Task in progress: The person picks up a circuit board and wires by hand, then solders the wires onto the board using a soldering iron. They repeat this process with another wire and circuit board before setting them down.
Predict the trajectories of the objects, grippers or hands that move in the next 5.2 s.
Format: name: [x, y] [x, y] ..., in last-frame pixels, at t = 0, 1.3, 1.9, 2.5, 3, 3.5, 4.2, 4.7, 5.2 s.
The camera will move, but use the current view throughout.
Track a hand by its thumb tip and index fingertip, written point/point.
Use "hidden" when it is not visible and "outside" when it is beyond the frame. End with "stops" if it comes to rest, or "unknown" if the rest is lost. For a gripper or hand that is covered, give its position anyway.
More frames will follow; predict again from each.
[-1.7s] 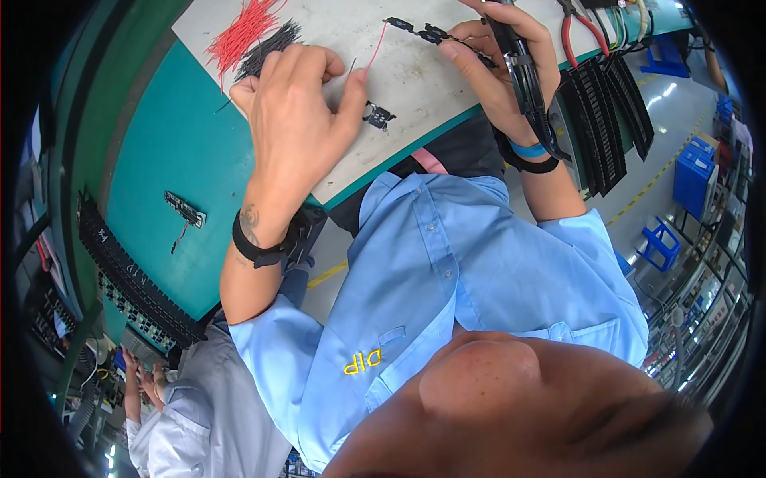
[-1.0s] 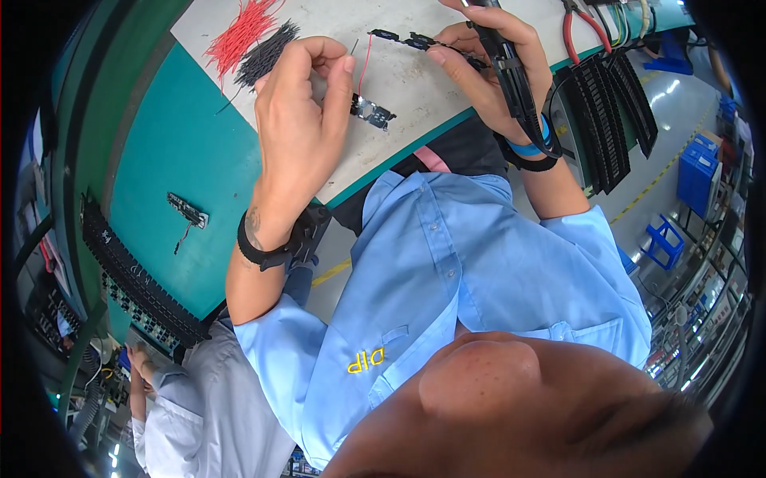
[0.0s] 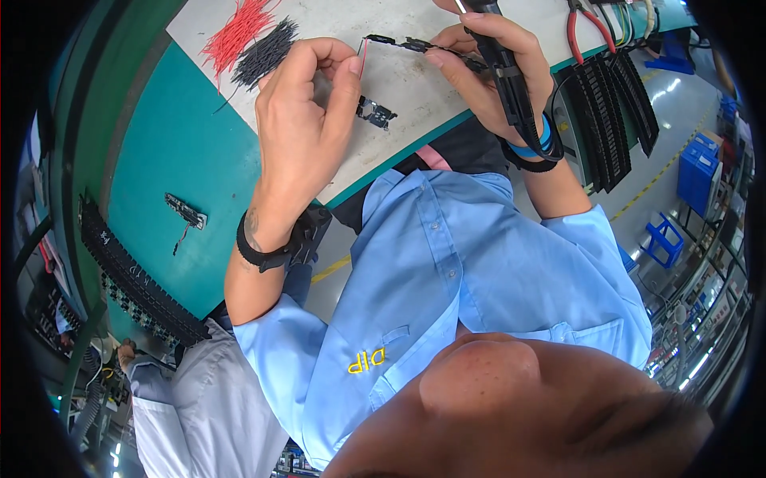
soldering iron: [502, 66] [491, 65] [461, 58] [432, 67] [421, 76] [428, 69] [462, 50] [448, 67] [440, 69]
long black circuit board strip: [424, 47] [419, 54] [408, 62] [394, 67] [387, 75] [385, 78] [404, 67] [398, 76] [395, 79]
small circuit board with red wire: [381, 39] [375, 45] [372, 47] [360, 46] [354, 48] [349, 50] [359, 50] [360, 59] [354, 66]
left hand: [356, 67]/[344, 62] [359, 66]/[338, 54] [354, 64]/[335, 55] [354, 62]/[342, 56] [347, 56]/[333, 52] [343, 57]/[330, 49] [343, 58]/[322, 40] [341, 62]/[321, 32] [354, 80]/[322, 23]
right hand: [432, 57]/[465, 8] [429, 68]/[453, 26] [423, 87]/[434, 65] [427, 107]/[410, 88] [425, 117]/[402, 102] [402, 117]/[409, 94] [427, 89]/[448, 66] [428, 97]/[432, 87] [424, 103]/[418, 93]

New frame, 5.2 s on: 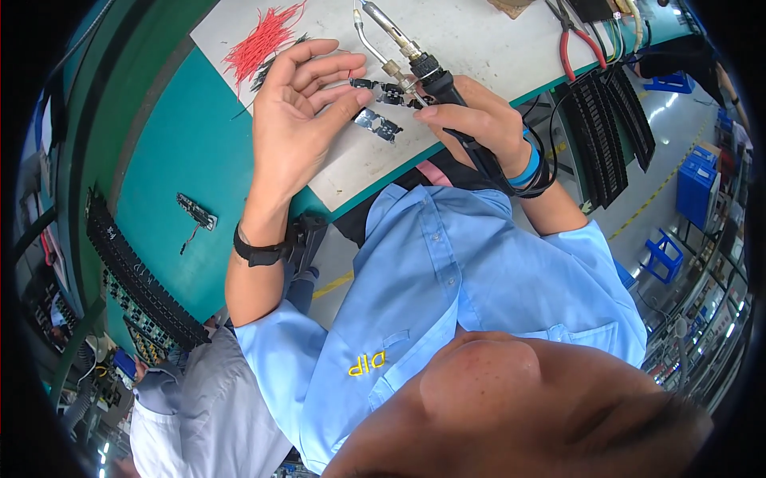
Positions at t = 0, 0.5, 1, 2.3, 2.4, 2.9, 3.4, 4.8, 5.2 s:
soldering iron: [440, 88] [431, 93] [427, 86] [435, 81] [433, 80] [435, 89] [578, 41] [462, 73] [464, 72]
small circuit board with red wire: [363, 84] [360, 88] [359, 88] [363, 92] [358, 92] [356, 96] stops
left hand: [363, 97]/[335, 43] [357, 95]/[336, 47] [359, 95]/[341, 50] [364, 116]/[358, 90] [370, 128]/[362, 106] [392, 141]/[374, 99] [389, 155]/[370, 100] [395, 171]/[372, 112] unknown
right hand: [425, 121]/[420, 110] [422, 129]/[418, 114] [420, 124]/[415, 107] [419, 119]/[417, 98] [420, 120]/[418, 99] [427, 126]/[420, 113] [580, 67]/[588, 34] [483, 107]/[454, 83] [485, 108]/[456, 84]

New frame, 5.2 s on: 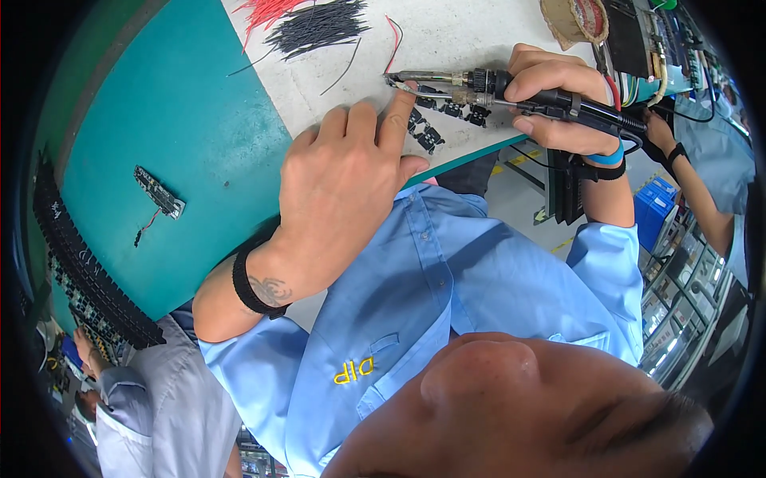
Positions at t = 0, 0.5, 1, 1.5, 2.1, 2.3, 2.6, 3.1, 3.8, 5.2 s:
soldering iron: [517, 87] [517, 87] [526, 86] [612, 88] [490, 78] [500, 75] [531, 69] [576, 63] [541, 62] [495, 69]
long black circuit board strip: [452, 108] [452, 108] [452, 108] [452, 108] [446, 98] [444, 93] [453, 99] [491, 62] [466, 57] [402, 79]
large circuit board with wired module: [159, 192] [159, 192] [159, 192] [159, 192] [159, 192] [159, 192] [159, 192] [159, 192] [173, 178] [308, 148]
small circuit board with red wire: [396, 82] [396, 82] [396, 82] [396, 82] [406, 80] [406, 77] [418, 65] [439, 44] [416, 37] [341, 87]
right hand: [523, 126]/[510, 98] [523, 126]/[510, 96] [530, 126]/[521, 92] [602, 91]/[613, 70] [452, 110]/[473, 85] [456, 108]/[483, 79] [471, 110]/[514, 60] [496, 76]/[565, 60] [469, 70]/[530, 46] [444, 100]/[514, 62]

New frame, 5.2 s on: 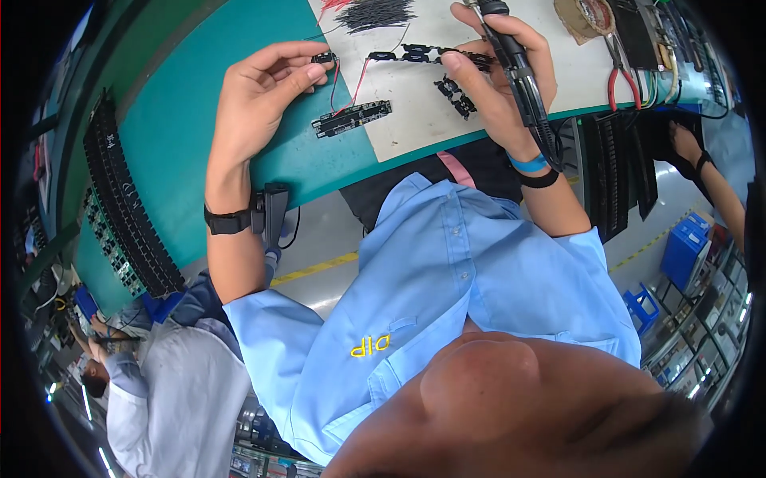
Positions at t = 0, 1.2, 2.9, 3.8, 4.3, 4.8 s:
soldering iron: [509, 50] [506, 51] [486, 57] [489, 68] [484, 60] [477, 54]
long black circuit board strip: [431, 54] [439, 57] [424, 60] [460, 98] [318, 40] [342, 73]
large circuit board with wired module: [352, 118] [358, 115] hidden [380, 127] stops
small circuit board with red wire: [382, 56] [395, 61] [377, 60] [380, 68] [381, 72] [397, 63]
left hand: [318, 70]/[324, 50] [334, 72]/[340, 51] unknown
right hand: [468, 77]/[523, 43] [463, 62]/[490, 27] [444, 81]/[465, 43] [444, 103]/[465, 47] [429, 90]/[463, 22] [431, 78]/[445, 15]

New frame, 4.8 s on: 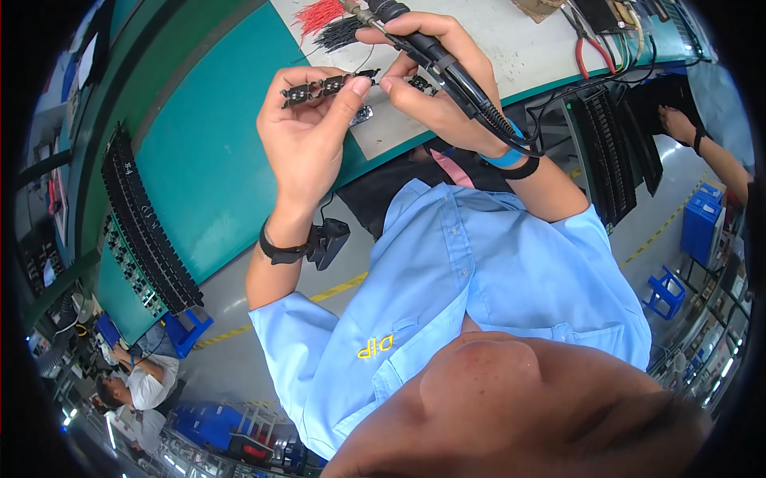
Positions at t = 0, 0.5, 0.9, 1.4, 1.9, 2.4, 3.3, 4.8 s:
soldering iron: [427, 50] [465, 50] [530, 49] [484, 41] [486, 44] [406, 73] [390, 87] [491, 45]
long black circuit board strip: [316, 88] [378, 85] [394, 49] [421, 54] stops
large circuit board with wired module: [360, 115] [360, 115] [360, 115] [360, 115] [360, 115] [318, 121] [330, 119] hidden
small circuit board with red wire: [367, 74] [405, 64] [459, 49] [345, 64] [279, 85] [286, 88] [287, 89] outside
left hand: [360, 84]/[332, 74] [392, 80]/[362, 66] [411, 68]/[382, 35] [428, 103]/[433, 68] [272, 95]/[275, 83] [276, 95]/[280, 82] [280, 97]/[278, 87] outside
right hand: [392, 80]/[393, 23] [414, 67]/[422, 11] [476, 66]/[518, 21] [444, 85]/[458, 22] [447, 78]/[462, 31] [389, 120]/[388, 77] [382, 129]/[372, 100] [463, 50]/[476, 20]

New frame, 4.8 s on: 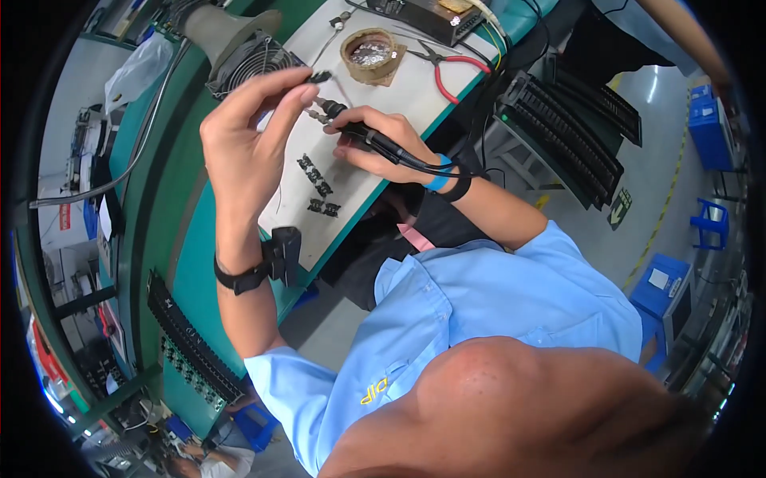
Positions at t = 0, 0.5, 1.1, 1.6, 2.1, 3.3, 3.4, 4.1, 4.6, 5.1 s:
soldering iron: [361, 131] [329, 183] [363, 121] [370, 138] [378, 157] [368, 114] [370, 113] [382, 126] [416, 117] [340, 174]
large circuit board with wired module: hidden [277, 246] [272, 248] [334, 103] outside hidden hidden hidden hidden hidden
small circuit board with red wire: [318, 78] [211, 260] [234, 261] hidden hidden [237, 261] [239, 258] [291, 137] [291, 137] hidden
left hand: [309, 89]/[306, 72] [209, 266]/[207, 255] [284, 254]/[271, 240] [309, 132]/[294, 102] [478, 2]/outside [238, 265]/[234, 258] [244, 259]/[240, 252] [294, 167]/[290, 158] [326, 214]/[316, 200] [330, 214]/[316, 203]
right hand: [344, 149]/[338, 122] [326, 205]/[307, 182] [345, 143]/[336, 117] [345, 155]/[338, 128] [341, 160]/[331, 133] [356, 127]/[349, 104] [357, 127]/[348, 106] [353, 128]/[352, 107] [385, 120]/[380, 91] [346, 195]/[328, 184]

